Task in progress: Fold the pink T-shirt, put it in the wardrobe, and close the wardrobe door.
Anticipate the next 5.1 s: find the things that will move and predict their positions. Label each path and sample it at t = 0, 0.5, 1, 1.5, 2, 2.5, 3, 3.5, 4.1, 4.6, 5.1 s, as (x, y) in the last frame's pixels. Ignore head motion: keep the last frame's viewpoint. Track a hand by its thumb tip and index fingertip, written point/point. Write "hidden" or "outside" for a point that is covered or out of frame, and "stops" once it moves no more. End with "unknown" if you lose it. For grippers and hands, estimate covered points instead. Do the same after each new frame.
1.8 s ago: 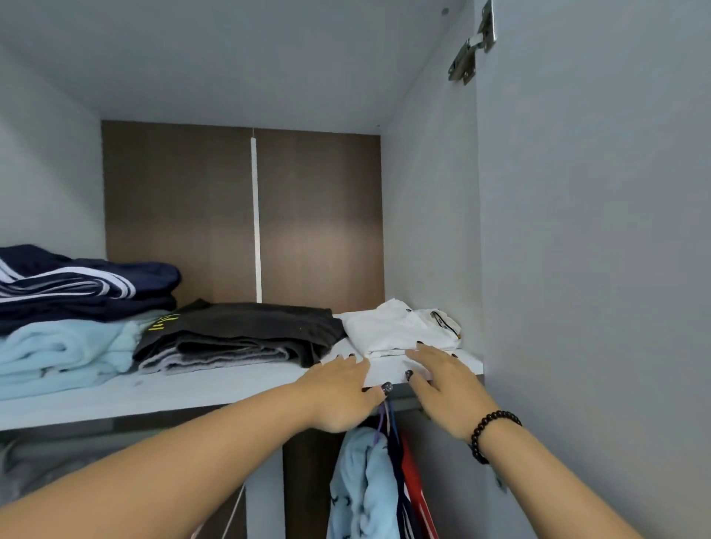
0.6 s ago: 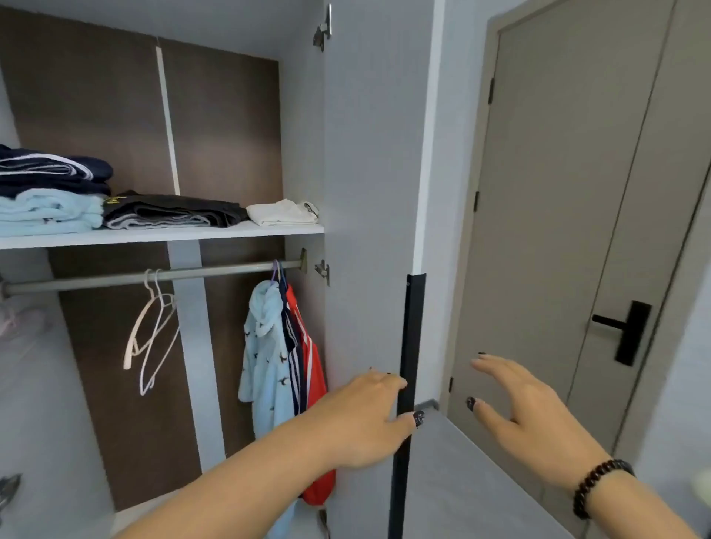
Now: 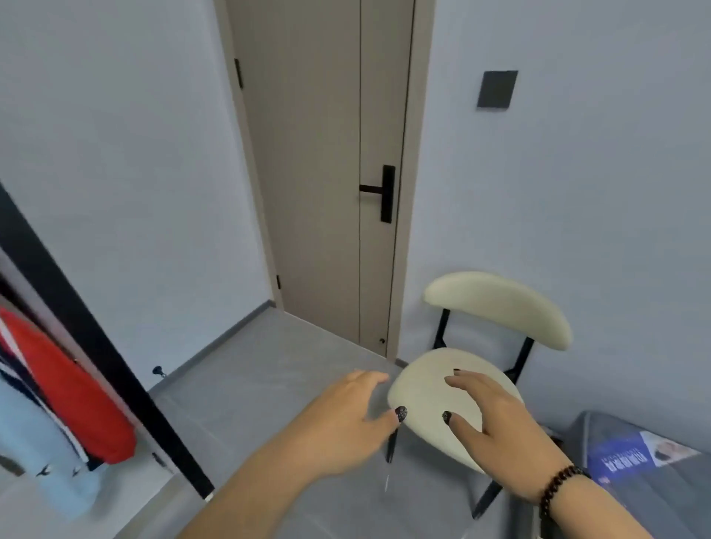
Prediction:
pink T-shirt with cartoon print: hidden outside outside outside outside outside outside outside (430, 327) (184, 392) (135, 404)
left hand: (404, 404)/(392, 365) (492, 396)/(490, 376) (605, 438)/(605, 425) (710, 533)/(702, 523) outside outside outside (695, 429)/(681, 419) (417, 273)/(450, 284) (158, 327)/(162, 319) outside/(26, 343)
right hand: (446, 412)/(439, 375) (531, 418)/(532, 396) (647, 487)/(648, 472) outside outside outside outside outside (446, 312)/(447, 300) (225, 299)/(225, 306) (129, 393)/(127, 365)

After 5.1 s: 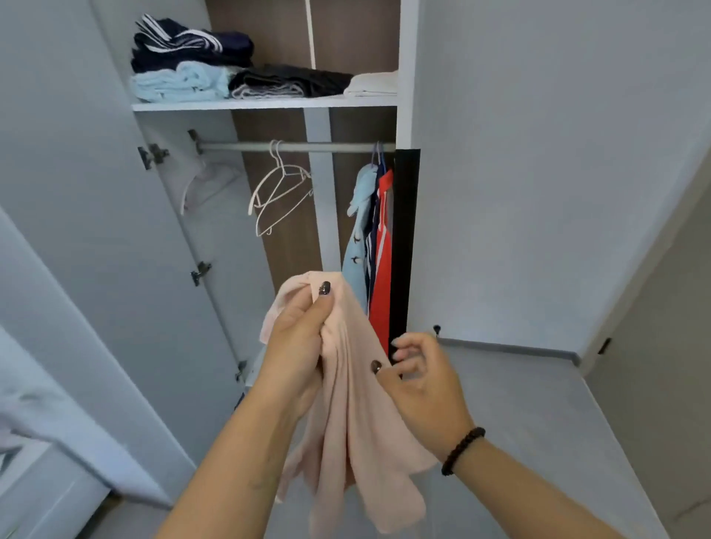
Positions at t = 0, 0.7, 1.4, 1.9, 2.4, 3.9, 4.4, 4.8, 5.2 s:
pink T-shirt with cartoon print: (350, 406) (185, 538) outside hidden hidden outside outside hidden hidden
left hand: (332, 290)/(350, 289) outside/(199, 477) outside outside unknown
right hand: (375, 369)/(390, 347) (186, 384)/(191, 392) outside outside unknown

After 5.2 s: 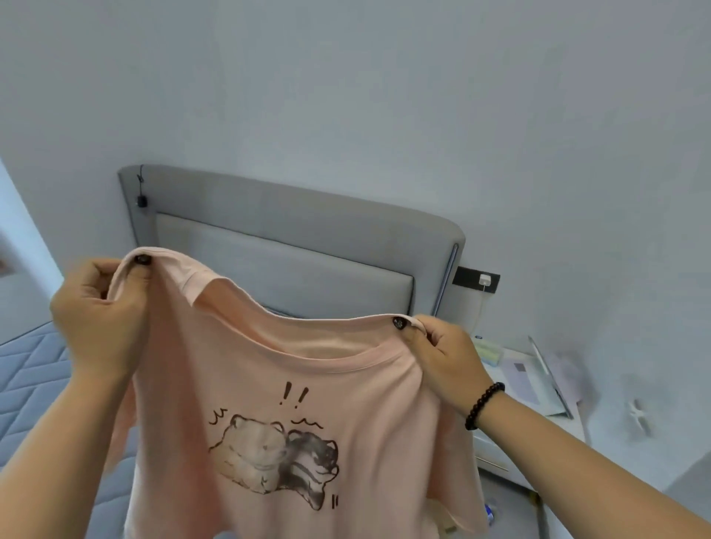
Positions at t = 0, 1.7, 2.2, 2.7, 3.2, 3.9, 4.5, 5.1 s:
pink T-shirt with cartoon print: (283, 445) (306, 423) (294, 429) (276, 430) (275, 431) (232, 473) (222, 489) (257, 444)
left hand: (130, 255)/(134, 266) (249, 473)/(240, 457) (243, 478)/(249, 458) (187, 484)/(212, 455) (189, 481)/(216, 452) (124, 515)/(141, 508) (182, 508)/(202, 493) (285, 435)/(292, 417)
right hand: (400, 320)/(422, 351) (286, 507)/(289, 486) (273, 524)/(274, 498) (290, 508)/(280, 477) (300, 517)/(297, 479) outside/(258, 538) outside (311, 483)/(312, 480)

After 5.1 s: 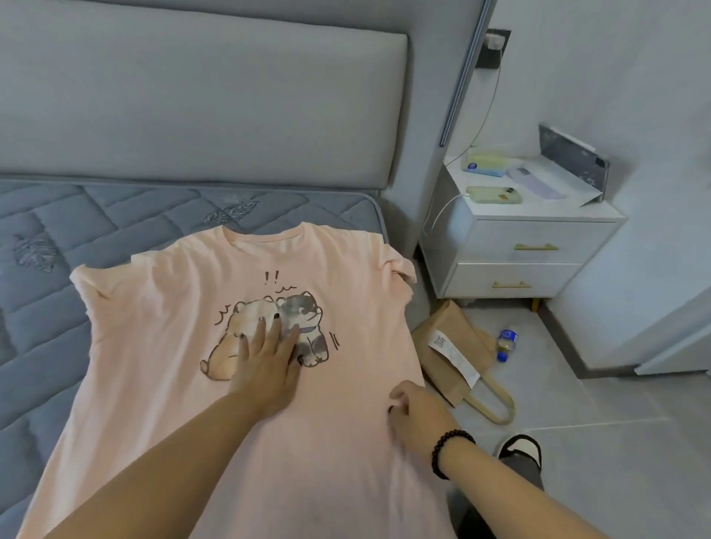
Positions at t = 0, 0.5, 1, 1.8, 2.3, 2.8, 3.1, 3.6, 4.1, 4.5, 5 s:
pink T-shirt with cartoon print: (250, 395) (266, 352) (263, 354) (255, 352) (257, 361) (243, 357) (209, 344) (160, 327) (176, 346) (164, 348) (216, 338)
left hand: (297, 354)/(293, 320) (303, 348)/(295, 332) (301, 363)/(296, 333) (301, 363)/(297, 331) (223, 338)/(209, 314) (90, 316)/(57, 307) (101, 319)/(61, 301) (48, 312)/(42, 312) (72, 316)/(25, 318) (77, 321)/(25, 299) (103, 310)/(102, 298)
right hand: (395, 404)/(388, 398) (395, 286)/(394, 299) (415, 304)/(411, 302) (317, 336)/(313, 310) (299, 325)/(289, 298) (261, 329)/(248, 304) (154, 295)/(147, 291) (86, 274)/(80, 276) (35, 295)/(69, 291) (27, 269)/(59, 275) (207, 270)/(209, 258)

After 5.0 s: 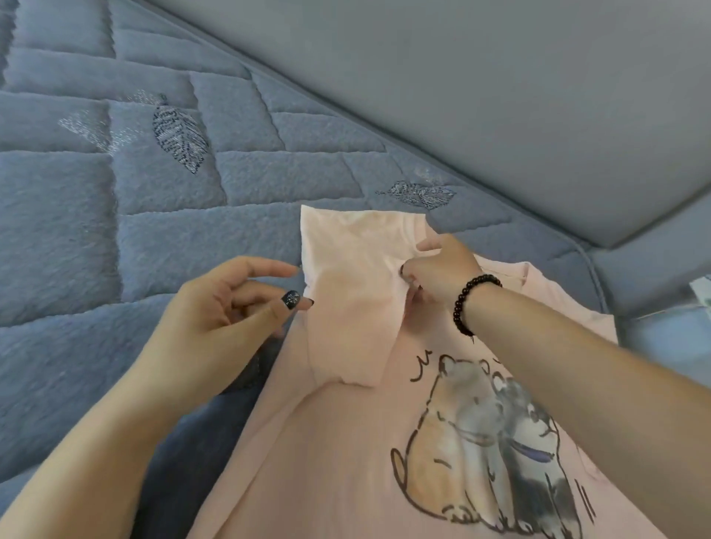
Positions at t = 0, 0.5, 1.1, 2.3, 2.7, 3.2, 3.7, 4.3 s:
pink T-shirt with cartoon print: (428, 417) (442, 432) (459, 464) (482, 458) outside outside hidden outside
left hand: (293, 297)/(299, 276) (306, 327)/(320, 291) (311, 313)/(310, 280) (415, 303)/(391, 295) outside unknown
right hand: (409, 275)/(408, 254) (333, 343)/(372, 280) (553, 316)/(530, 281) (577, 360)/(578, 350) outside outside unknown

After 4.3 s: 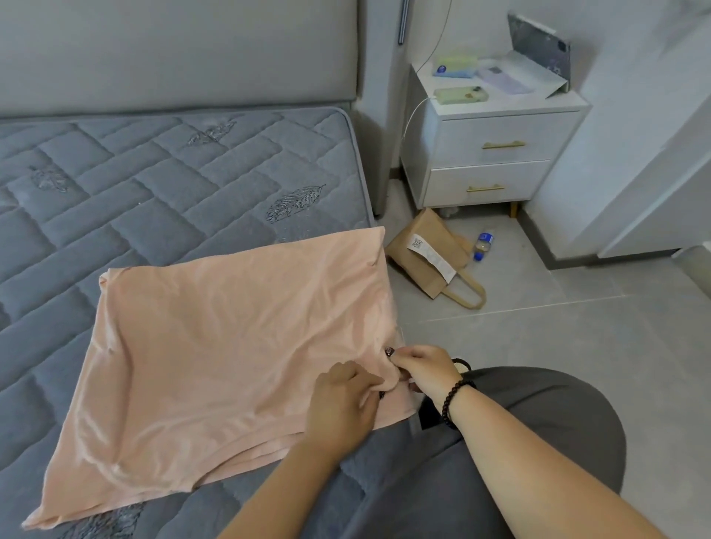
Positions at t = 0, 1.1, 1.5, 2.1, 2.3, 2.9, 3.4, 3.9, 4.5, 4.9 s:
pink T-shirt with cartoon print: (239, 367) (254, 349) (256, 345) (268, 351) (275, 349) (237, 333) (248, 330) (236, 328) (193, 353) (167, 362)
left hand: (372, 397)/(378, 386) (87, 410)/(89, 412) (73, 401)/(70, 395) (94, 291)/(97, 300) (109, 270)/(91, 270) (378, 269)/(371, 242) (383, 267)/(370, 238) (367, 254)/(370, 229) (182, 261)/(197, 249) (92, 301)/(101, 314)
right hand: (388, 357)/(388, 364) (285, 424)/(270, 413) (276, 418)/(266, 411) (278, 382)/(270, 387) (311, 337)/(304, 314) (361, 344)/(404, 321) (394, 345)/(414, 358) (399, 342)/(404, 342) (157, 383)/(166, 370) (29, 487)/(30, 424)

